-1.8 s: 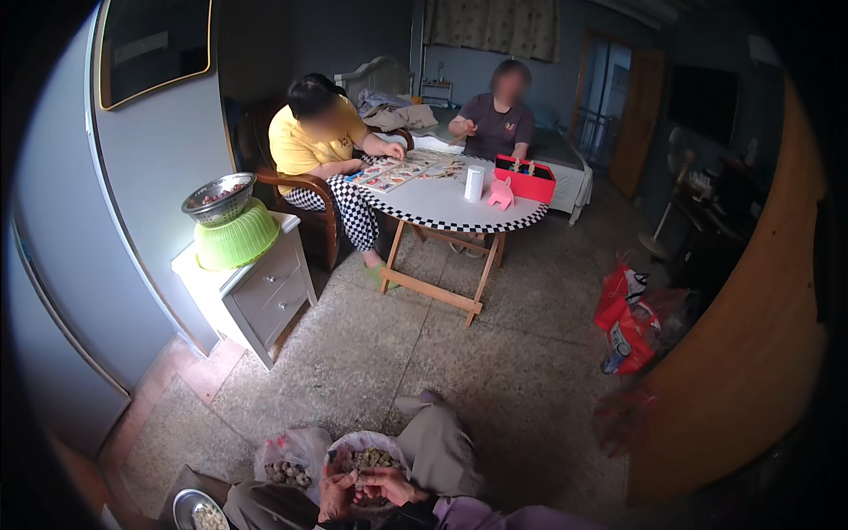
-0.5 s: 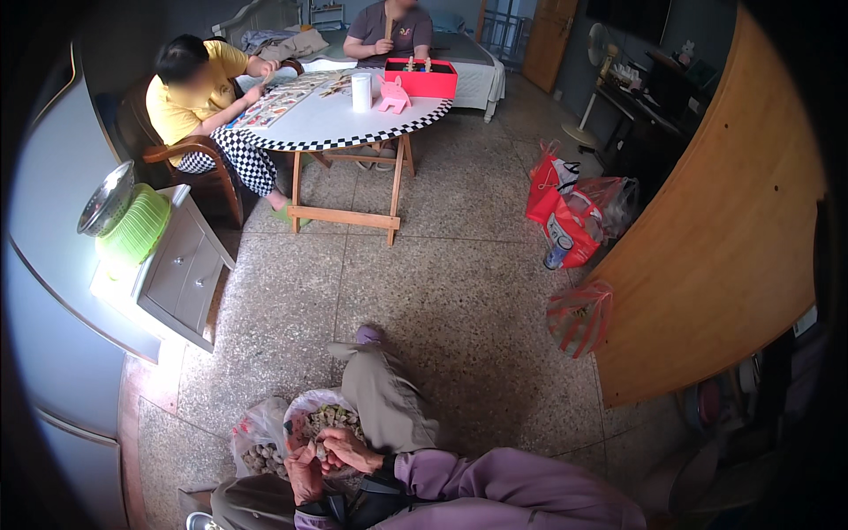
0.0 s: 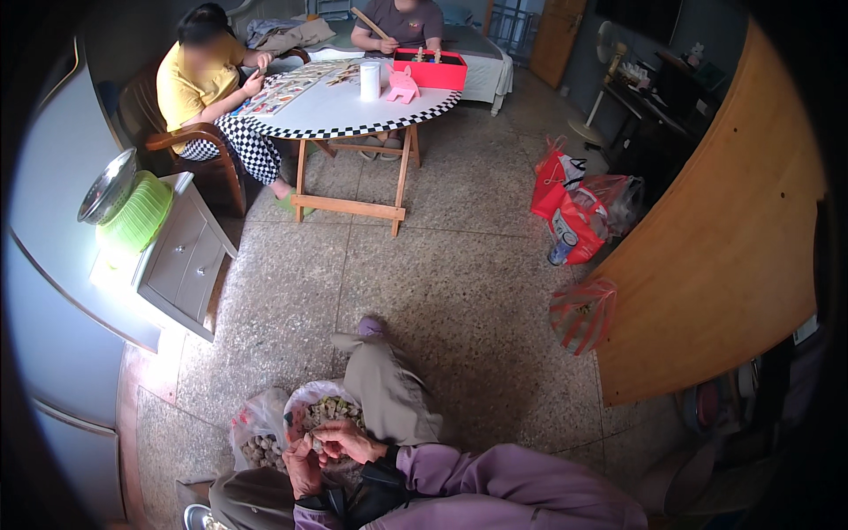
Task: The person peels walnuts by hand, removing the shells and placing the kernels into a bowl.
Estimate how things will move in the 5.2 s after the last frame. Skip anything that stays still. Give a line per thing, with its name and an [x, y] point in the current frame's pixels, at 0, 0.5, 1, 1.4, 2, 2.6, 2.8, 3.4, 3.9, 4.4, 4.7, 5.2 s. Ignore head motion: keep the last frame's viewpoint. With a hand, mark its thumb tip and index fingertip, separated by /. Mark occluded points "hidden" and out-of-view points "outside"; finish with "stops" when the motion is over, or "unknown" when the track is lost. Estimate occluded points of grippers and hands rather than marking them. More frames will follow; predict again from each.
left hand: [306, 436]/[317, 445] [304, 437]/[313, 442] [308, 443]/[318, 448] [308, 443]/[319, 450] [309, 441]/[318, 444] [307, 445]/[314, 441] [305, 444]/[312, 439] [313, 444]/[314, 442] [321, 444]/[321, 443] [317, 442]/[319, 435] [318, 444]/[318, 436] [322, 447]/[320, 439]
right hand: [318, 434]/[316, 441] [318, 439]/[316, 444] [317, 446]/[318, 449] [320, 447]/[317, 448] [329, 434]/[319, 433] [331, 421]/[323, 432] [329, 422]/[323, 433] [328, 438]/[328, 437] [334, 436]/[335, 438] [331, 436]/[332, 438] [330, 435]/[330, 437] [326, 438]/[324, 437]

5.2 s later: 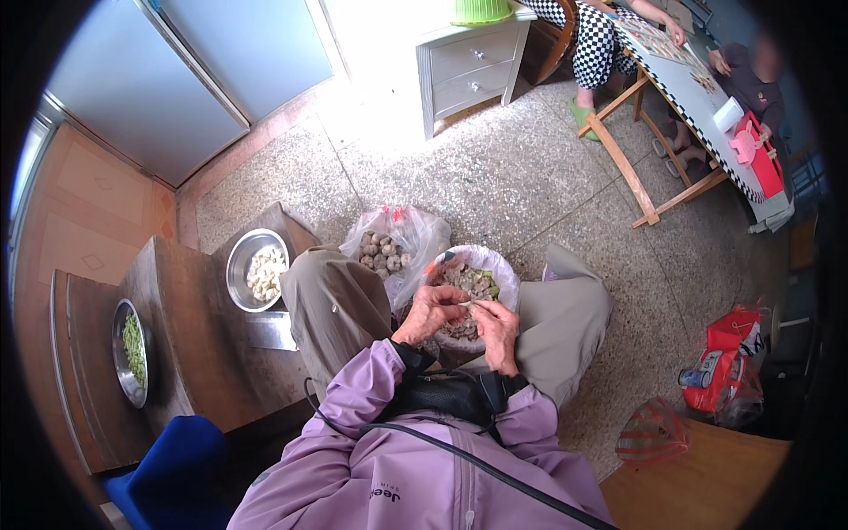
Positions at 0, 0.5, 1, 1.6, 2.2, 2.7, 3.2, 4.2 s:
left hand: [463, 310]/[467, 302] [463, 316]/[466, 308] [461, 299]/[466, 296] [462, 300]/[465, 299] [463, 304]/[464, 298] [468, 312]/[466, 302] [467, 303]/[471, 300] [456, 292]/[462, 291]

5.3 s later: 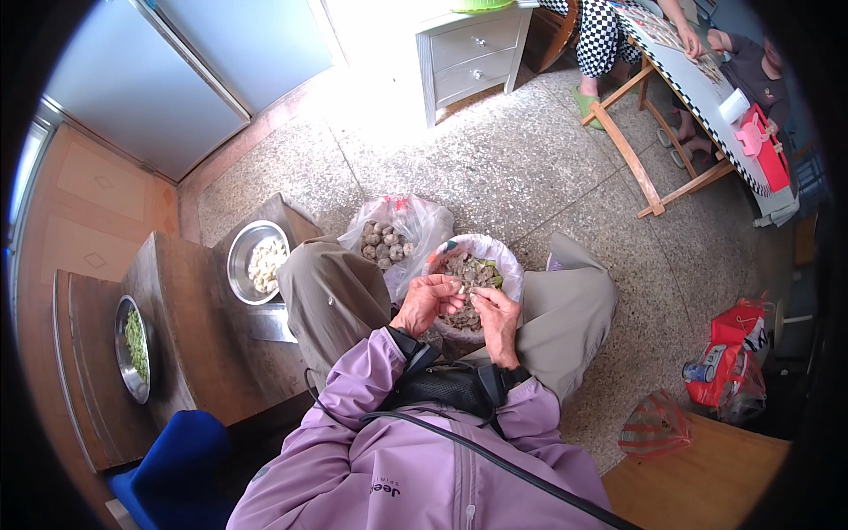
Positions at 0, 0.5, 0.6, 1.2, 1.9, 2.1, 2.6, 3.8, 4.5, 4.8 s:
small white garlic clove: [462, 290] [466, 297] [466, 297] [469, 301] [476, 293] [470, 294] [434, 258] hidden hidden hidden
left hand: [456, 282]/[460, 285] [460, 286]/[460, 292] [461, 288]/[461, 294] [466, 293]/[468, 296] [468, 304]/[473, 301] [466, 295]/[472, 291] [431, 260]/[437, 263] [454, 292]/[459, 291] stops

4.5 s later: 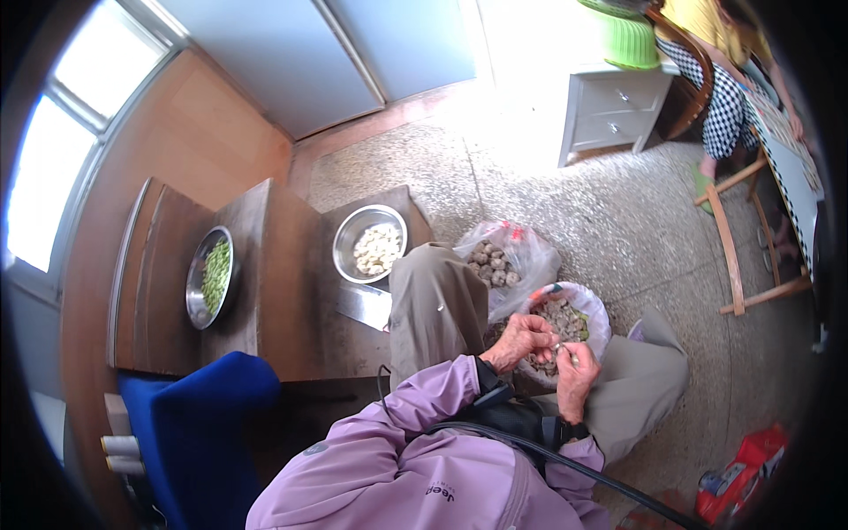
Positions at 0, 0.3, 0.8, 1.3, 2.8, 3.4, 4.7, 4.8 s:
garlic clove with papery skin: hidden hidden [577, 343] [570, 345] [561, 344] [556, 338] [564, 339] [566, 338]
left hand: [554, 338]/[554, 340] [550, 340]/[556, 336] [546, 346]/[556, 337] [388, 231]/[390, 230] [558, 336]/[558, 342] [556, 336]/[559, 340] [564, 335]/[562, 335] [564, 334]/[562, 333]

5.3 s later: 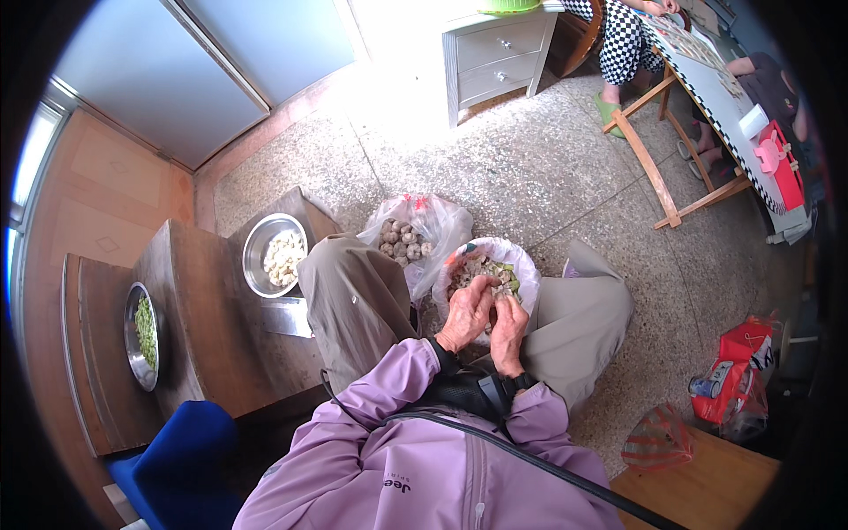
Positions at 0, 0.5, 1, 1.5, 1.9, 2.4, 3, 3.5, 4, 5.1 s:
left hand: [490, 291]/[494, 283] [479, 276]/[485, 274] [484, 282]/[483, 293] [490, 290]/[492, 294] [489, 291]/[486, 304] [474, 286]/[477, 297] [485, 285]/[486, 288] [483, 290]/[489, 292] [488, 297]/[488, 301] [486, 299]/[481, 308]
right hand: [501, 297]/[496, 308] [496, 298]/[491, 296] [488, 300]/[483, 295] [496, 293]/[489, 301] [496, 300]/[493, 313] [485, 297]/[478, 297] [474, 319]/[478, 300] [491, 322]/[483, 305] [490, 317]/[486, 306] [501, 294]/[495, 293]

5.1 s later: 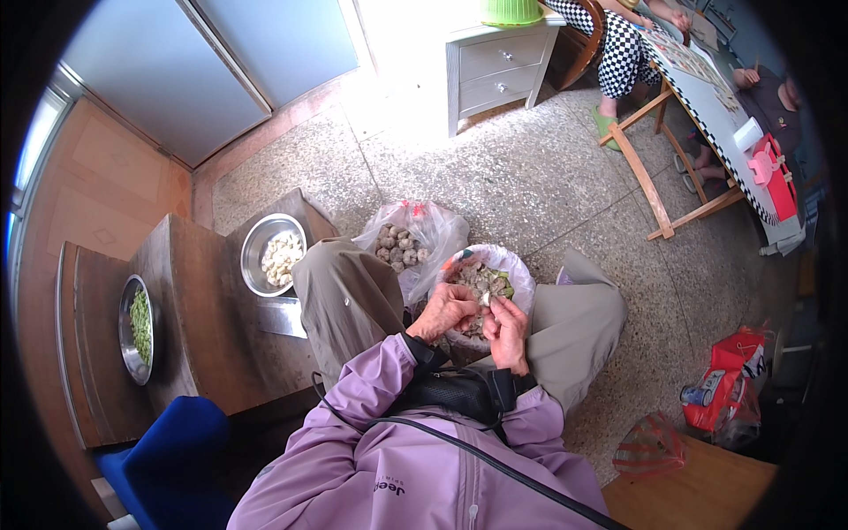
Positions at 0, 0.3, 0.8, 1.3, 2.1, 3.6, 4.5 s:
left hand: [481, 305]/[476, 314] [474, 310]/[475, 310] [477, 297]/[480, 301] [478, 299]/[476, 298] [483, 311]/[478, 305] [474, 292]/[478, 291] [474, 291]/[477, 292]

